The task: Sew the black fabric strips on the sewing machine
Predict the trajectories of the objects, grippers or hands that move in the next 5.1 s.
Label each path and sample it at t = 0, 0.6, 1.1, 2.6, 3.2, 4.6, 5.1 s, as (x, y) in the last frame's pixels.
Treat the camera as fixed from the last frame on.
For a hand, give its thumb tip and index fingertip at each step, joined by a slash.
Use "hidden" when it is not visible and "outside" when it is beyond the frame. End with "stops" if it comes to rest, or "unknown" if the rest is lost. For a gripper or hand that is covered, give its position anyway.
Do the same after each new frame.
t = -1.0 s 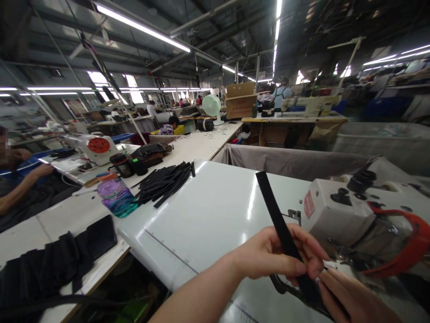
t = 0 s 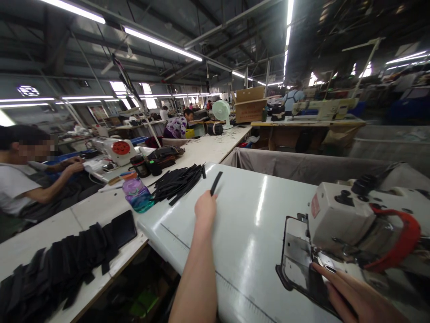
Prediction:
black fabric strip: (212, 190) (197, 200) stops
black fabric strip: hidden outside outside (321, 317) (321, 307) (312, 265) (311, 261)
left hand: (216, 195)/(214, 195) (301, 250)/(299, 258) (353, 282)/(340, 288) (316, 264)/(314, 273) (313, 261)/(321, 271) (316, 262)/(321, 277) (308, 250)/(313, 252)
right hand: (329, 289)/(316, 268) outside (343, 294)/(338, 280) (330, 296)/(312, 274) (342, 298)/(318, 281) (342, 295)/(317, 275) outside

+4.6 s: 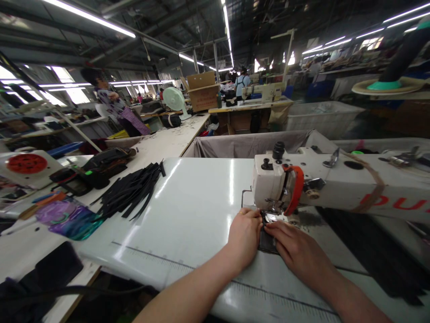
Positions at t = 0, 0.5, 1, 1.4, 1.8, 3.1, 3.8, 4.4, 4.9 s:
black fabric strip: (261, 224) (261, 221) (246, 217) (270, 258) (268, 252) (265, 235) (262, 221) (263, 219) (263, 217)
left hand: (263, 221)/(267, 231) (258, 213)/(261, 213) (248, 215)/(246, 219) (260, 228)/(264, 235) (262, 226)/(264, 236) (260, 223)/(265, 229) (264, 225)/(265, 226) stops
right hand: (280, 238)/(264, 231) outside (284, 281)/(266, 268) (272, 252)/(265, 240) (272, 245)/(264, 234) (278, 254)/(272, 257) (276, 240)/(265, 230) stops

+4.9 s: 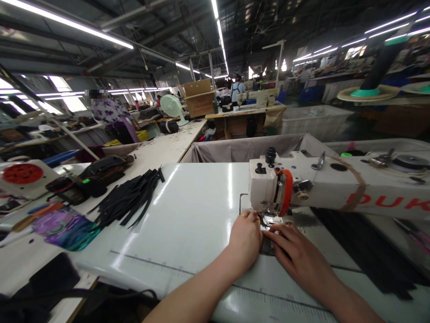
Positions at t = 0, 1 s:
black fabric strip: (260, 220) (232, 194)
left hand: (261, 227)/(261, 227) (231, 209)/(239, 204)

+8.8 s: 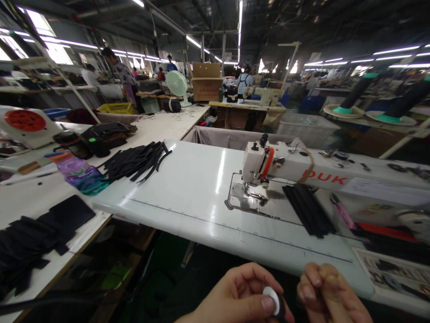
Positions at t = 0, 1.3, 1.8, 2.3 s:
metal bobbin with dark thread: (272, 301) (259, 294) (265, 291) (265, 287)
left hand: (276, 305)/(279, 291) (255, 301)/(264, 257) (269, 316)/(255, 252) (272, 305)/(259, 252)

